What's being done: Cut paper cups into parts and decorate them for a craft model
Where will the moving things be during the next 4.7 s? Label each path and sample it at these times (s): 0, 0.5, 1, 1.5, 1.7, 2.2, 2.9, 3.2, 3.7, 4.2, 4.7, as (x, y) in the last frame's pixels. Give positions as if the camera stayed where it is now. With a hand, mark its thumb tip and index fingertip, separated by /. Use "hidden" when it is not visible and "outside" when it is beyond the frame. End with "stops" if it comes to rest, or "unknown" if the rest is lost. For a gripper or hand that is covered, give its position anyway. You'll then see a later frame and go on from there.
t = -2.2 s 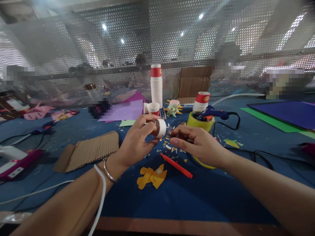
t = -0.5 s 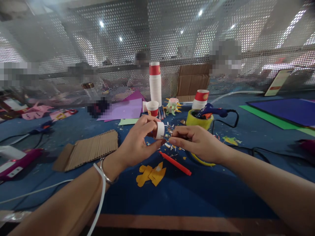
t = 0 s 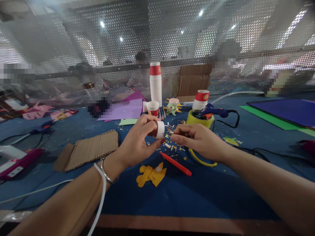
cut-down white paper cup: (158, 129) (160, 132) (160, 132) (157, 140) (161, 146) (162, 151) (160, 135) (161, 137) (162, 137) (163, 141) (163, 144)
small metal snips: (172, 131) (173, 132) (173, 133) (177, 133) (178, 137) (180, 139) (176, 132) (177, 134) (179, 136) (179, 139) (177, 138)
left hand: (163, 139)/(159, 138) (162, 141)/(159, 141) (160, 141)/(158, 141) (159, 139)/(159, 140) (163, 144)/(165, 145) (172, 148)/(167, 152) (164, 135)/(162, 137) (166, 137)/(165, 138) (166, 140)/(165, 140) (169, 143)/(162, 146) (169, 144)/(160, 147)
right hand: (168, 138)/(177, 144) (169, 136)/(180, 144) (169, 137)/(183, 145) (167, 141)/(179, 140) (169, 142)/(174, 144) (167, 148)/(174, 150) (170, 136)/(173, 139) (170, 138)/(174, 140) (168, 142)/(175, 142) (169, 144)/(180, 148) (170, 142)/(180, 150)

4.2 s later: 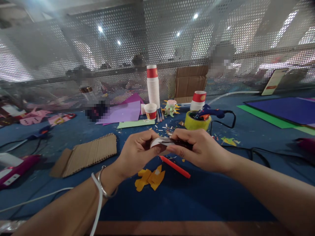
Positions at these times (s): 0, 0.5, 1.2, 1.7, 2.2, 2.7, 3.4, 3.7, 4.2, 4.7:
cut-down white paper cup: (160, 144) (161, 147) (159, 140) (159, 140) (152, 138) (153, 140) (159, 143) stops
small metal snips: (176, 142) (175, 141) (175, 135) (173, 132) (170, 134) (170, 135) stops
left hand: (166, 147)/(160, 149) (167, 147)/(158, 150) (166, 138)/(160, 139) (164, 139)/(161, 137) (155, 140)/(155, 139) (158, 139)/(159, 138) (166, 142)/(164, 140) (166, 143)/(165, 140) (165, 143)/(163, 141) (163, 143)/(162, 144)
right hand: (166, 147)/(178, 151) (167, 145)/(178, 153) (165, 141)/(174, 142) (168, 134)/(174, 142) (167, 138)/(176, 145) (167, 137)/(176, 145) (169, 138)/(177, 147) stops

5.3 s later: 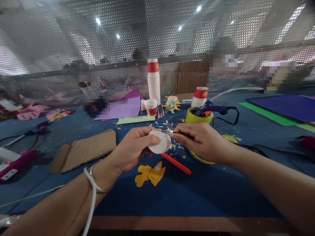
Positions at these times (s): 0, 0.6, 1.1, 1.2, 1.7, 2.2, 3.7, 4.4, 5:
cut-down white paper cup: (159, 142) (156, 141) (161, 147) (157, 142) (162, 147) (164, 149) (165, 142) (163, 137) (165, 138)
small metal snips: (172, 132) (174, 131) (177, 133) (177, 132) (178, 133) (180, 133) (181, 127) stops
left hand: (164, 140)/(163, 141) (161, 140)/(160, 143) (167, 139)/(166, 144) (164, 136)/(164, 141) (169, 141)/(167, 147) (173, 140)/(168, 148) (172, 148)/(169, 127) (174, 155)/(164, 128) (161, 128)/(163, 127)
right hand: (170, 136)/(180, 143) (170, 133)/(179, 142) (169, 139)/(175, 142) (171, 136)/(177, 141) (170, 137)/(174, 142) (176, 140)/(181, 144) (168, 134)/(174, 138) (169, 135)/(174, 138) (170, 129)/(172, 134)

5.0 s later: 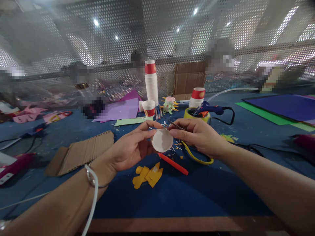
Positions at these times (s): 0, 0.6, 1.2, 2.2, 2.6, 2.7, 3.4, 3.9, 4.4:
cut-down white paper cup: (162, 140) (154, 131) (155, 135) (154, 131) (154, 131) (155, 132) (154, 133) stops
small metal snips: (177, 127) (174, 128) (174, 129) (175, 130) (175, 131) (175, 132) (175, 134) (173, 135) (173, 132)
left hand: (158, 129)/(159, 128) (153, 124)/(156, 120) (156, 127)/(159, 124) (153, 126)/(156, 121) (153, 126)/(157, 121) (154, 127)/(157, 121) (154, 126)/(158, 122) (149, 124)/(157, 125) (150, 126)/(157, 125)
right hand: (167, 130)/(169, 135) (167, 132)/(172, 136) (168, 132)/(173, 138) (168, 132)/(174, 138) (168, 132)/(174, 139) (167, 133)/(173, 139) (168, 134)/(177, 142) (167, 140)/(180, 146) (166, 135)/(176, 141)

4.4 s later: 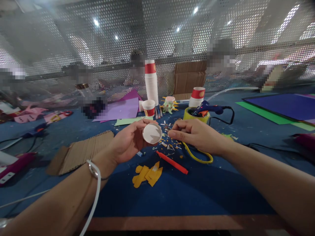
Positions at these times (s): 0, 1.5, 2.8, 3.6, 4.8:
cut-down white paper cup: (152, 133) (163, 138) (159, 149) (160, 145) (158, 135)
small metal snips: (172, 131) (174, 131) (176, 139) (179, 135) (175, 134)
left hand: (149, 125)/(156, 124) (169, 145)/(166, 129) (168, 148)/(167, 144) (168, 146)/(166, 137) (164, 138)/(155, 134)
right hand: (165, 135)/(175, 140) (172, 135)/(178, 139) (165, 146)/(173, 150) (167, 147)/(174, 145) (166, 142)/(169, 137)

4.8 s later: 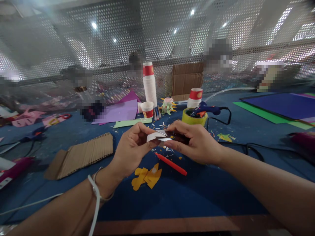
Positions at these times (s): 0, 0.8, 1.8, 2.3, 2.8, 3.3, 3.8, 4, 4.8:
cut-down white paper cup: (157, 138) (157, 140) (157, 144) (157, 143) (158, 145) (158, 146) (153, 143) stops
small metal snips: (174, 136) (173, 138) (171, 138) (171, 138) (170, 138) (170, 138) (169, 137) (168, 137) (168, 141)
right hand: (164, 144)/(167, 139) (165, 146)/(171, 144) (164, 144)/(175, 146) (164, 143)/(175, 145) (163, 143)/(176, 145) (163, 143)/(177, 146) (159, 143)/(168, 144) (159, 142)/(167, 143) (163, 146)/(165, 148)

